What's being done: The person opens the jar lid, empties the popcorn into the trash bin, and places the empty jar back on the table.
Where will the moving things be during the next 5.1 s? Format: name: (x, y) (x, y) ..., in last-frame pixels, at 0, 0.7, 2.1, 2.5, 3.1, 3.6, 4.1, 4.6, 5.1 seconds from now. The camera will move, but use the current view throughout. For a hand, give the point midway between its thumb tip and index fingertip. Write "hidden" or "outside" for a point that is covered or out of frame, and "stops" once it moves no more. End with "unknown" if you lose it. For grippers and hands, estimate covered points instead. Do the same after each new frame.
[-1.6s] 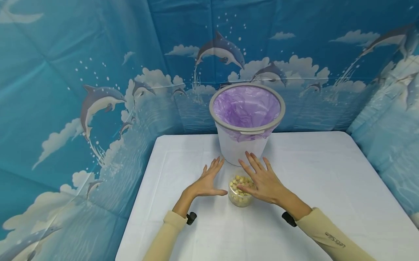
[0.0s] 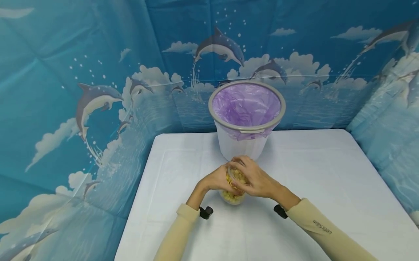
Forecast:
clear plastic jar: (234, 187) (234, 184) (236, 191) (236, 188) (239, 186) (233, 186) (227, 184) (224, 184) (223, 185)
clear round lid: (238, 175) (238, 174) (245, 181) (244, 176) (246, 174) (279, 166) (294, 175) stops
yellow popcorn: (234, 186) (234, 182) (237, 189) (237, 186) (239, 185) (235, 184) (228, 182) (226, 183) (225, 183)
left hand: (250, 178) (250, 179) (252, 183) (252, 181) (254, 178) (245, 181) (237, 178) (235, 179) (233, 180)
right hand: (236, 173) (235, 171) (246, 179) (244, 174) (244, 169) (272, 163) (292, 172) (292, 147) (279, 93)

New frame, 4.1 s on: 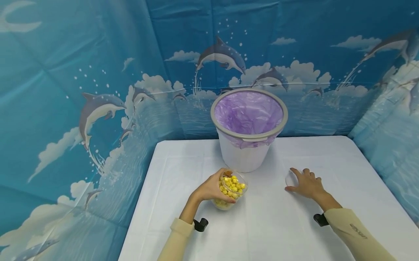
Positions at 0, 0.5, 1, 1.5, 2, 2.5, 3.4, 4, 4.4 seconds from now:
clear plastic jar: (229, 191) (227, 192) (226, 193) (199, 149) (207, 92) (219, 96) (222, 90) (225, 84) (225, 81)
yellow popcorn: (230, 189) (228, 190) (227, 190) (199, 149) (207, 93) (222, 97) (224, 95) (242, 115) (242, 126)
left hand: (240, 185) (237, 186) (236, 187) (207, 143) (217, 91) (231, 94) (239, 90) (245, 89) (246, 90)
right hand: (295, 179) (295, 153) (280, 100) (278, 105) stops

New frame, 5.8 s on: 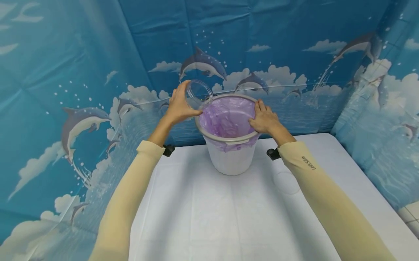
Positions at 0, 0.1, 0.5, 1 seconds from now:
clear plastic jar: (197, 96) (187, 102) (181, 153) (224, 188)
left hand: (203, 97) (193, 99) (188, 150) (231, 184)

